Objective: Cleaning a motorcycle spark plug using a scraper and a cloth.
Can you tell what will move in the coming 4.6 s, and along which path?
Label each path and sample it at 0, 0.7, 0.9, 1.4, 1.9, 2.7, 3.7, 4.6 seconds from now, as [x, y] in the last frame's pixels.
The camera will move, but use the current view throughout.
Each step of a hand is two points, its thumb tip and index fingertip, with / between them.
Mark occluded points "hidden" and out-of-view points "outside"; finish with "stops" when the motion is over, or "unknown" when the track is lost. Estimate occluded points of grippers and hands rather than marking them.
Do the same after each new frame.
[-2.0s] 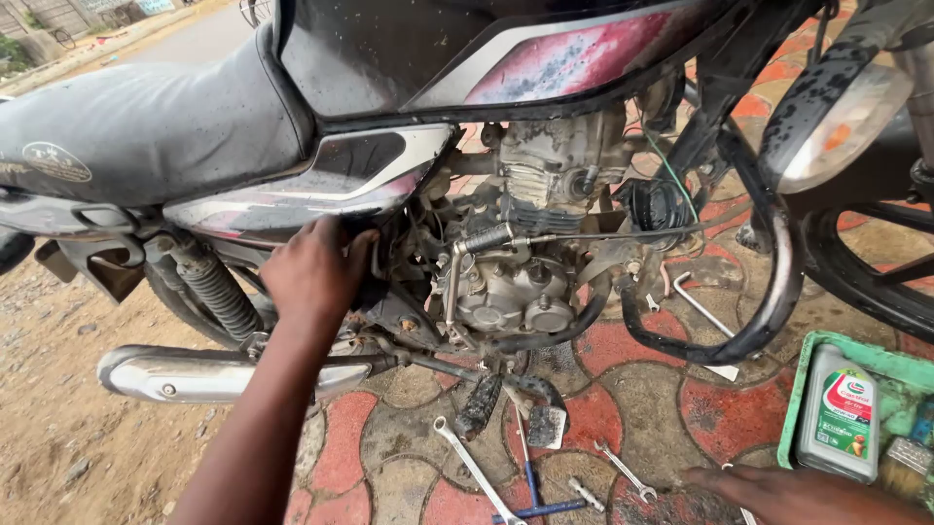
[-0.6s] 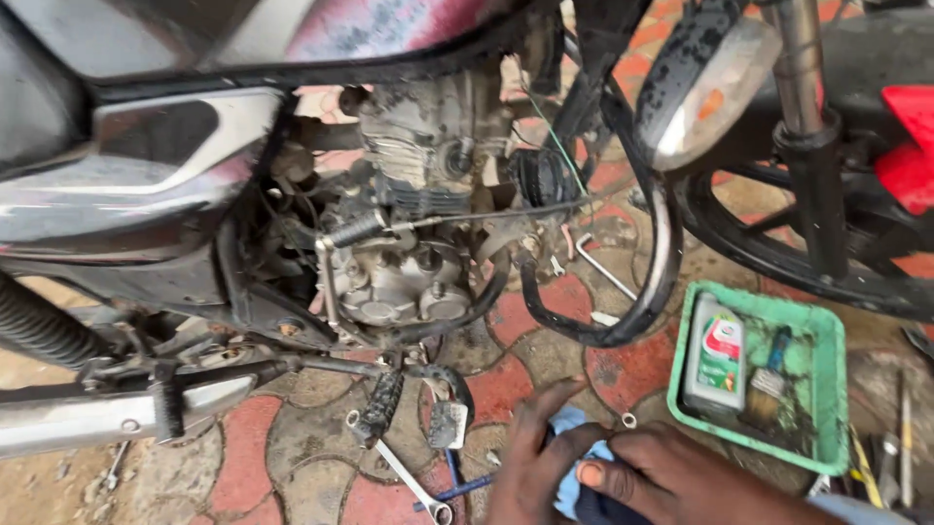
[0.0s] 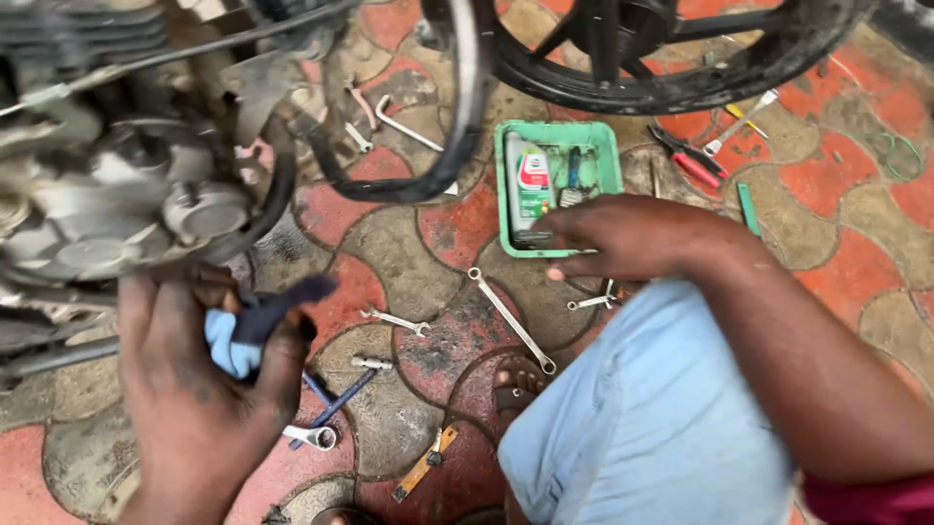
blue and navy cloth: [255, 328] [287, 404] [469, 456] [510, 474] [548, 490] [548, 490] hidden hidden
long double-ended ring spanner: [512, 321] [512, 321] [555, 369] [753, 427] [610, 400] [576, 395] [582, 433] [594, 342]
black spark plug cap: [443, 61] [443, 61] [443, 61] [443, 61] hidden hidden [540, 30] [531, 64]
left hand: [270, 330]/[227, 304] [335, 369]/[321, 349] [482, 438]/[499, 432] [470, 252]/[436, 211] [430, 62]/[422, 67] [431, 65]/[421, 58] [561, 46]/[524, 34] [376, 265]/[386, 249]
right hand: [544, 282]/[529, 227] [608, 475]/[607, 440] [676, 444]/[664, 408] [739, 440]/[719, 393] [591, 396]/[582, 424] [591, 420]/[588, 437] [580, 435]/[580, 436] [589, 371]/[558, 358]

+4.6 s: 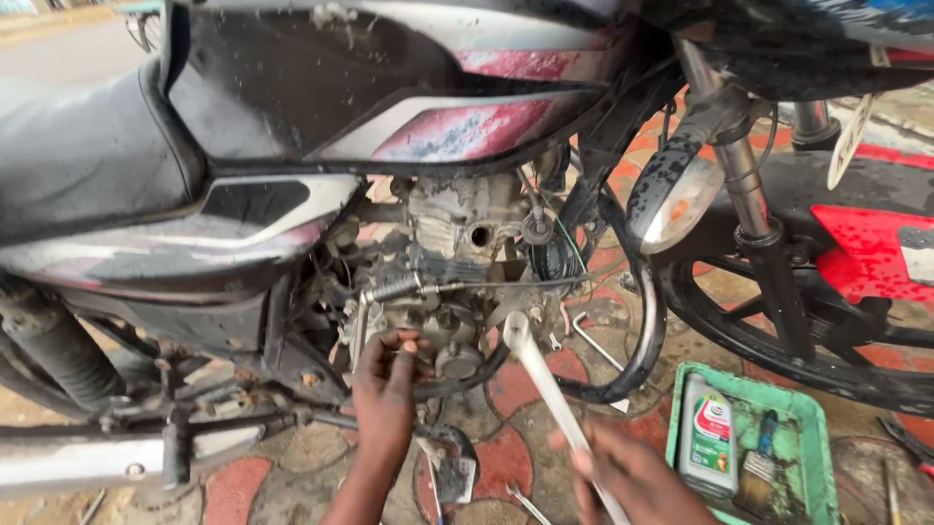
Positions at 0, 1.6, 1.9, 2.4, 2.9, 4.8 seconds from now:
tubular metal spark plug socket: hidden hidden [518, 351] [483, 244] [470, 243] [452, 245]
left hand: [422, 357]/[431, 348] [434, 432]/[446, 394] [432, 415]/[443, 384] [430, 417]/[438, 383] [448, 423]/[463, 394] [417, 414]/[426, 371]

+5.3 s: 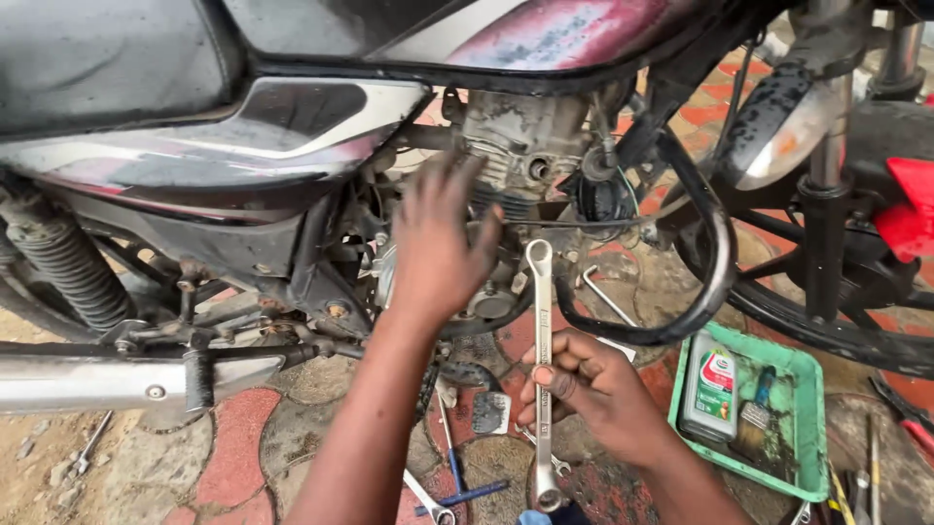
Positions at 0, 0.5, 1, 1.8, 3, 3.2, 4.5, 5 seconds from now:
long double-ended ring spanner: [543, 376] [517, 266] [528, 252] [536, 242] [541, 246] [562, 258] [529, 254] [571, 233]
kick-start lever with rubber grip: [397, 255] [344, 301] [302, 338] [291, 336] stops
left hand: [486, 210]/[470, 162] [393, 282]/[394, 270] [376, 291]/[374, 279] [502, 314]/[522, 299] [424, 307]/[417, 285] [416, 307]/[416, 289] [430, 309]/[430, 286] [432, 309]/[430, 284]
right hand: [541, 372]/[530, 367] [527, 246]/[508, 242] [527, 227]/[512, 260] [523, 233]/[516, 269] [527, 232]/[504, 257] [560, 233]/[543, 272] [533, 224]/[503, 261] [555, 227]/[546, 260]

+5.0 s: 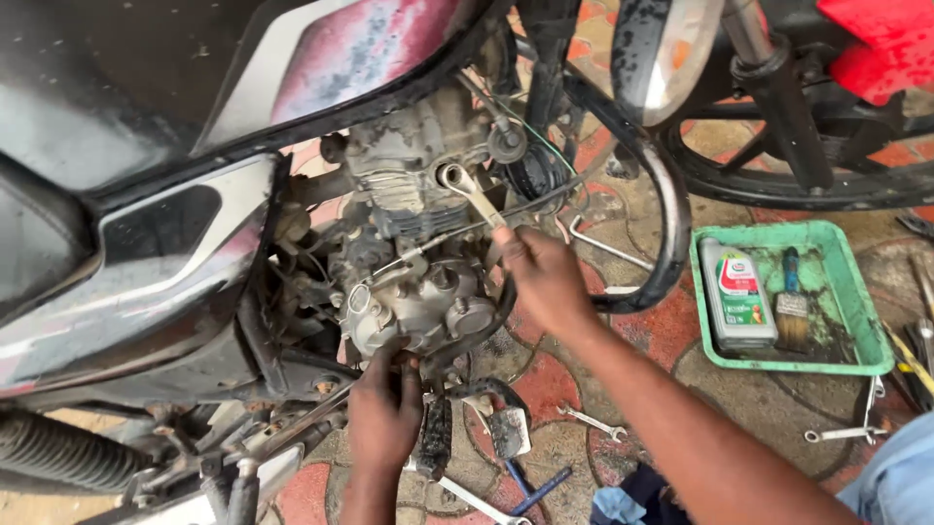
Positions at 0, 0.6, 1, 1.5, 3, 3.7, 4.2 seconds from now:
long double-ended ring spanner: [511, 245] [652, 408] [648, 456] stops
left hand: [411, 364]/[402, 338] [411, 369]/[403, 341] [434, 379]/[428, 351] [442, 391]/[441, 360] stops
right hand: [498, 240]/[506, 274] [645, 409]/[648, 394] [461, 248]/[466, 225] [432, 190]/[470, 187] [436, 199]/[450, 176] [434, 202]/[446, 166] [439, 198]/[447, 168]

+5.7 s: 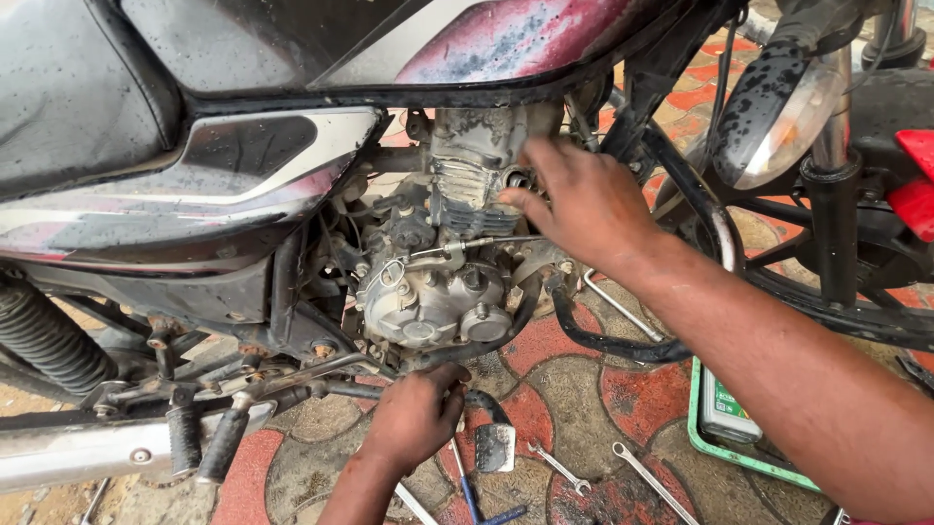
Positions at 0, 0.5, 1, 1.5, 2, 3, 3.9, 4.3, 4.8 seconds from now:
right hand: [508, 200]/[518, 159] [516, 205]/[520, 184] [519, 200]/[528, 167] [520, 203]/[517, 176] [516, 205]/[523, 175] [521, 206]/[523, 178] [512, 200]/[520, 169] [515, 200]/[521, 172] [521, 197]/[518, 163]

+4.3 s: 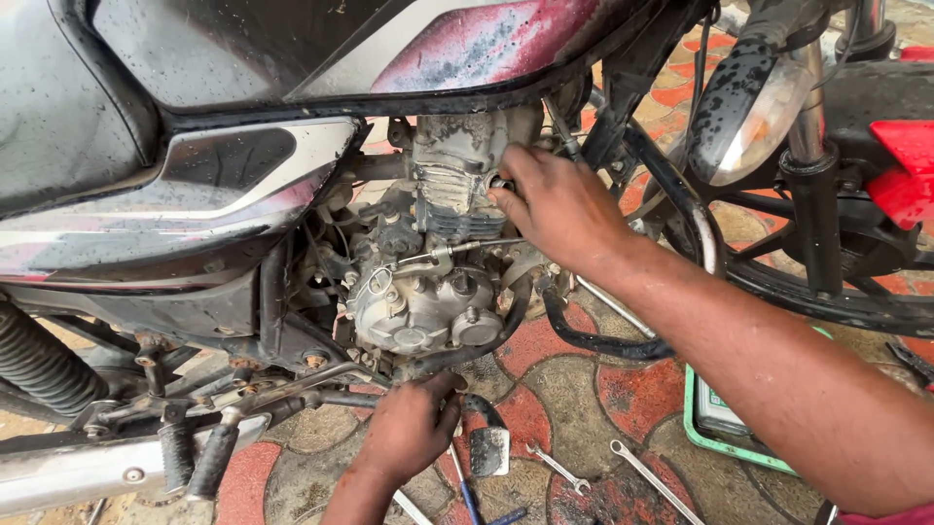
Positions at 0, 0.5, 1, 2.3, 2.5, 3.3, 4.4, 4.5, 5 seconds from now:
tubular metal spark plug socket: [502, 185] [497, 177] [499, 186] [528, 188] [574, 232] [430, 346] [466, 361] [467, 362] [476, 367]
left hand: [451, 407]/[459, 382] [453, 405]/[458, 385] [459, 405]/[464, 388] [469, 400]/[473, 382] [485, 394]/[488, 372] [443, 355]/[435, 346] [473, 377]/[462, 353] [474, 378]/[464, 355] [480, 387]/[470, 357]
right hand: [501, 204]/[506, 176] [506, 201]/[503, 167] [496, 206]/[498, 169] [542, 201]/[552, 192] [593, 257]/[614, 244] [516, 195]/[517, 186] [519, 220]/[511, 184] [513, 223]/[511, 185] [509, 212]/[510, 191]

